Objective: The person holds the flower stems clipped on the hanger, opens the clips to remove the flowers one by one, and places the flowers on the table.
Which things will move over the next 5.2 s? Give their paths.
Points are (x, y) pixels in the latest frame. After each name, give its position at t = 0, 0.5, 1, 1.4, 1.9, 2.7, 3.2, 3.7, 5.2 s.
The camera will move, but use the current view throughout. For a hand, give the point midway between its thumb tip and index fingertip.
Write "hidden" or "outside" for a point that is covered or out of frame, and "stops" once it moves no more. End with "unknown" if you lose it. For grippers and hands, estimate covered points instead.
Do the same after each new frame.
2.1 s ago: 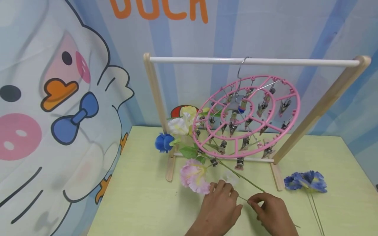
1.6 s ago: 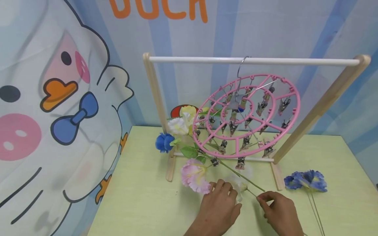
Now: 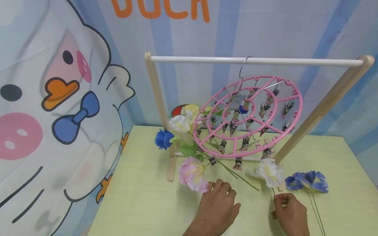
left hand: (232, 194) (230, 194) (229, 193) (228, 193) (228, 193) (224, 191) (224, 189) (222, 189) (207, 179)
right hand: (268, 190) (266, 191) (266, 191) (274, 185) (262, 175) (241, 176) (235, 175) (231, 175) (221, 177)

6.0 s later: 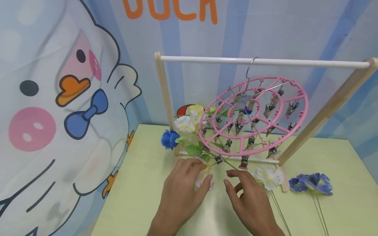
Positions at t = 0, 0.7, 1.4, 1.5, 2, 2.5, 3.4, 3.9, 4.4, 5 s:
pink artificial flower: (204, 174) (204, 174) (204, 174) (204, 174) (204, 174) (216, 161) (219, 177) (213, 178) hidden hidden
left hand: (207, 169) (207, 164) (209, 159) (210, 158) (212, 157) (214, 157) (213, 160) (211, 163) stops
right hand: (222, 173) (218, 168) (219, 160) (219, 159) (218, 156) (217, 157) (215, 157) (213, 158) stops

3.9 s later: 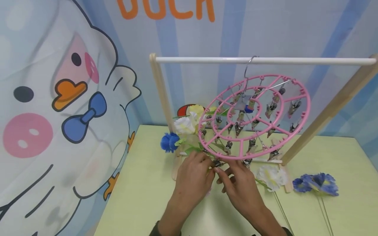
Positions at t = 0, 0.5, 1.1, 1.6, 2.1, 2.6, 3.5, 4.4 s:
pink artificial flower: (210, 187) hidden hidden hidden (214, 174) (214, 176) (217, 178) (216, 188)
left hand: (212, 164) (211, 165) (211, 167) (211, 168) (208, 170) (209, 171) (208, 174) (209, 182)
right hand: (213, 160) (211, 159) (212, 160) (211, 160) (211, 159) (212, 159) (215, 175) (217, 186)

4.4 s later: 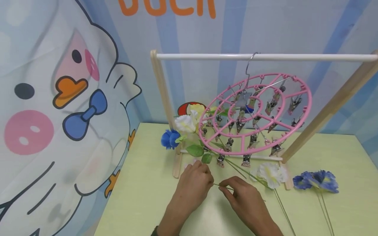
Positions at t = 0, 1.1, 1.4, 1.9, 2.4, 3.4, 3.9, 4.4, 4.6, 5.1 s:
pink artificial flower: (216, 185) (217, 187) (217, 189) (219, 174) (229, 172) (237, 170) stops
right hand: (217, 183) (217, 187) (219, 190) (228, 189) (236, 187) (240, 184) (240, 185) (241, 185) (241, 185) (235, 190)

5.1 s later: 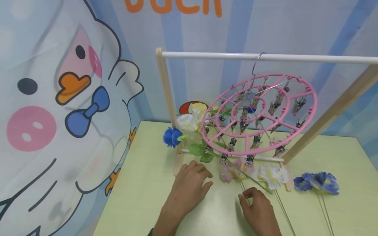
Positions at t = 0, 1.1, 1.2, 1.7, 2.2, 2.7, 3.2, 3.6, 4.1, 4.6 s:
blue rose with leafy stem: (197, 149) (197, 149) (197, 149) (197, 149) (197, 149) (202, 149) (202, 149) (202, 149) (203, 150) (205, 153)
left hand: (209, 176) (200, 156) (200, 155) (199, 147) (199, 143) (199, 144) (199, 145) (199, 146) (199, 147) (201, 149)
right hand: (236, 190) (206, 172) (206, 169) (205, 160) (208, 152) (209, 146) (205, 147) stops

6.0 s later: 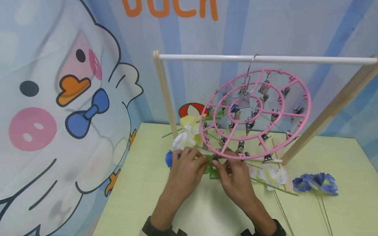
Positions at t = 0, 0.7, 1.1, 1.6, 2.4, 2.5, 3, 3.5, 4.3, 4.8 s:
blue rose with leafy stem: (210, 165) (211, 170) (211, 175) (209, 176) (205, 182) (205, 183) (204, 189) (204, 193) (210, 192) (212, 187)
left hand: (206, 160) (207, 164) (207, 166) (205, 168) (200, 172) (200, 173) (200, 178) stops
right hand: (211, 156) (213, 158) (214, 158) (215, 157) (214, 161) (213, 162) (205, 181) (204, 187) (213, 190) (215, 187)

